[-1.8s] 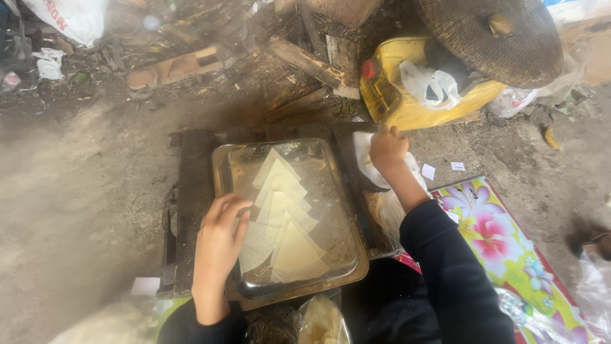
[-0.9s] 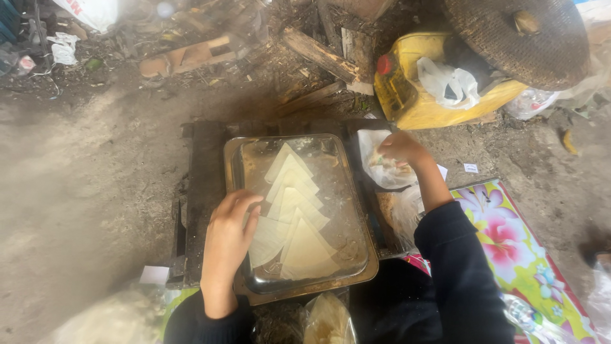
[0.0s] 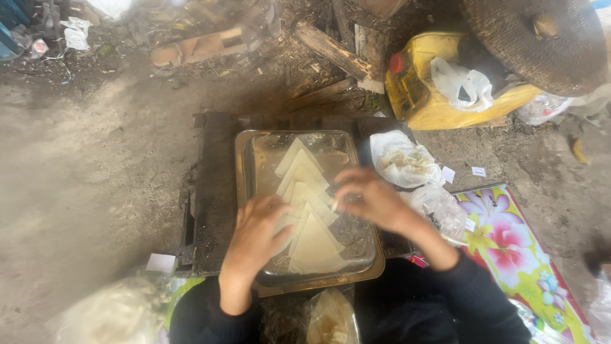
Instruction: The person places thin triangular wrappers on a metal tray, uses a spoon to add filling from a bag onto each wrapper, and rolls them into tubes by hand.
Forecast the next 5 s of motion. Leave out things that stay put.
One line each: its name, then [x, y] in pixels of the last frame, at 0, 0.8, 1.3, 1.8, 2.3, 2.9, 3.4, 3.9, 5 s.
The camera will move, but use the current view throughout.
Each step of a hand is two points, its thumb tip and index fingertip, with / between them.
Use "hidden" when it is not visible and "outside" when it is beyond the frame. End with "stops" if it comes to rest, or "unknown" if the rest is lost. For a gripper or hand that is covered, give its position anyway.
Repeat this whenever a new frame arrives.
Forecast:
left hand: [292, 226]/[290, 212] [298, 248]/[288, 238] [296, 251]/[288, 236] [298, 250]/[288, 233] [300, 249]/[290, 233] [301, 250]/[297, 216] [301, 250]/[291, 228] [299, 250]/[294, 207] [298, 247]/[290, 204]
right hand: [340, 208]/[338, 203] [345, 252]/[313, 225] [346, 222]/[298, 210] [353, 235]/[305, 229] [350, 248]/[304, 238] [349, 208]/[299, 218] [346, 201]/[300, 205] [340, 190]/[297, 195] [341, 180]/[293, 173]

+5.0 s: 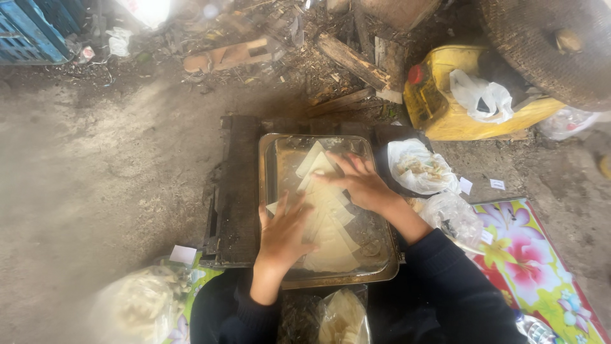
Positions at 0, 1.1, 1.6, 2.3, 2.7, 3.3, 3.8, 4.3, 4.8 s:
left hand: [316, 250]/[310, 207] [317, 249]/[312, 206] [317, 249]/[312, 206] [316, 246]/[311, 204] [318, 246]/[307, 203] [300, 209]/[302, 196] [310, 208]/[306, 182] [309, 209]/[308, 191] [310, 208]/[308, 189]
right hand: [360, 187]/[314, 178] [358, 167]/[312, 155] [351, 157]/[309, 143] [347, 187]/[317, 173] [320, 202]/[310, 178] [321, 197]/[308, 182] [322, 189]/[310, 174] [337, 167]/[315, 165] [332, 173]/[325, 165]

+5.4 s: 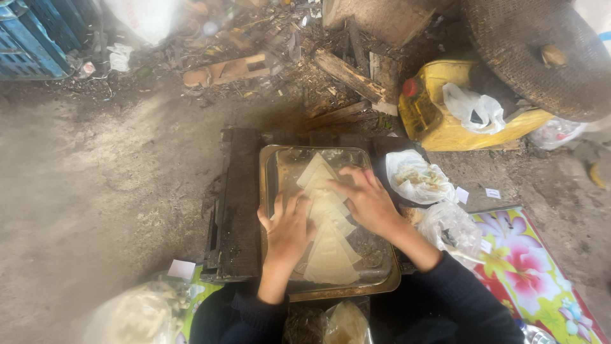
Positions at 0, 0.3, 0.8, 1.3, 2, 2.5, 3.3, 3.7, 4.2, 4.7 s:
left hand: [310, 222]/[307, 202] [310, 223]/[307, 204] [310, 224]/[306, 205] [309, 224]/[306, 206] [311, 225]/[307, 207] [314, 223]/[309, 201] [314, 255]/[313, 242] [333, 298]/[334, 271] [331, 289]/[325, 275] [335, 284]/[321, 271]
right hand: [355, 201]/[329, 182] [364, 211]/[326, 194] [364, 192]/[332, 173] [353, 221]/[319, 196] [347, 179]/[322, 154] [373, 208]/[345, 179] [402, 268]/[398, 251] [486, 265]/[498, 249] [470, 269]/[472, 253] [477, 267]/[482, 253]

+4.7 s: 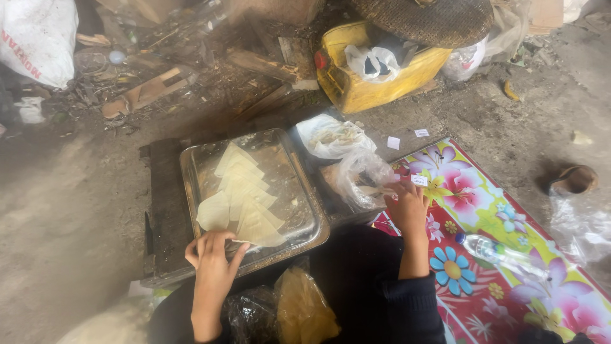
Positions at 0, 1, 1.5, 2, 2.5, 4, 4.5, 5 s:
white spoon: [378, 190] [360, 181] [376, 184] [372, 177] [368, 183] [358, 183] [376, 189] [291, 228]
left hand: [248, 247]/[234, 239] [249, 251]/[238, 236] [253, 244]/[241, 229] [298, 237]/[291, 219] [329, 171]/[329, 164] [339, 184]/[329, 163] [236, 274]/[226, 261] [243, 261]/[240, 257]
right hand: [387, 198]/[387, 185] [368, 181]/[367, 183] [389, 179]/[388, 180] [383, 181]/[383, 181] [382, 187]/[381, 182] [369, 184]/[369, 181] [398, 195]/[391, 190] [317, 229]/[308, 227]

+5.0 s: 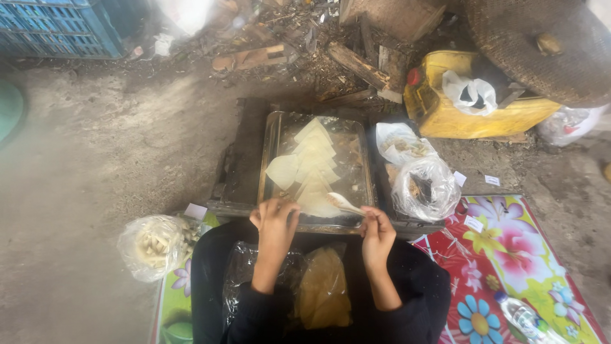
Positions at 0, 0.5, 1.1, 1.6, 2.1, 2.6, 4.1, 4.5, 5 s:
white spoon: [347, 204] [328, 207] [393, 200] [418, 198] hidden hidden hidden hidden hidden
thin triangular wrapper: [316, 201] [316, 201] [316, 201] [316, 201] [317, 201] [316, 202] [314, 187] [314, 187] [313, 182]
left hand: [298, 213]/[298, 209] [302, 209]/[300, 205] [305, 217]/[311, 203] [309, 217]/[313, 204] [310, 216]/[312, 208] [311, 216]/[312, 209] [310, 191]/[309, 192] [306, 193]/[312, 190] [308, 187]/[312, 183]
right hand: [370, 214]/[362, 209] [348, 220]/[344, 213] [413, 217]/[408, 214] [409, 208]/[430, 191] [331, 229]/[330, 219] [317, 220]/[319, 210] [316, 192]/[317, 189] [318, 191]/[317, 187] [320, 182]/[316, 180]

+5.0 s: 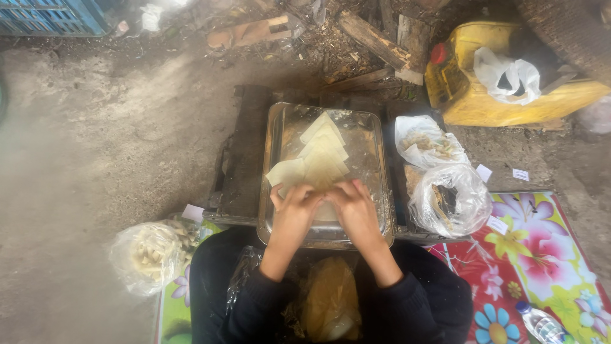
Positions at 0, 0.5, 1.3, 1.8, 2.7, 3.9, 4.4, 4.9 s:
thin triangular wrapper: [324, 194] [323, 193] [323, 191] [322, 185] [324, 183] [154, 244] hidden hidden
left hand: [318, 203]/[323, 198] [321, 201]/[321, 196] [319, 201]/[322, 192] [318, 201]/[321, 189] [319, 197]/[317, 180] [171, 226]/[164, 228] [206, 212]/[198, 205] [344, 219]/[342, 204]
right hand: [332, 196]/[328, 194] [331, 201]/[329, 192] [329, 197]/[327, 189] [335, 192]/[327, 188] [342, 190]/[330, 170] [343, 179]/[340, 164] [460, 191]/[458, 187] [459, 221]/[465, 217]

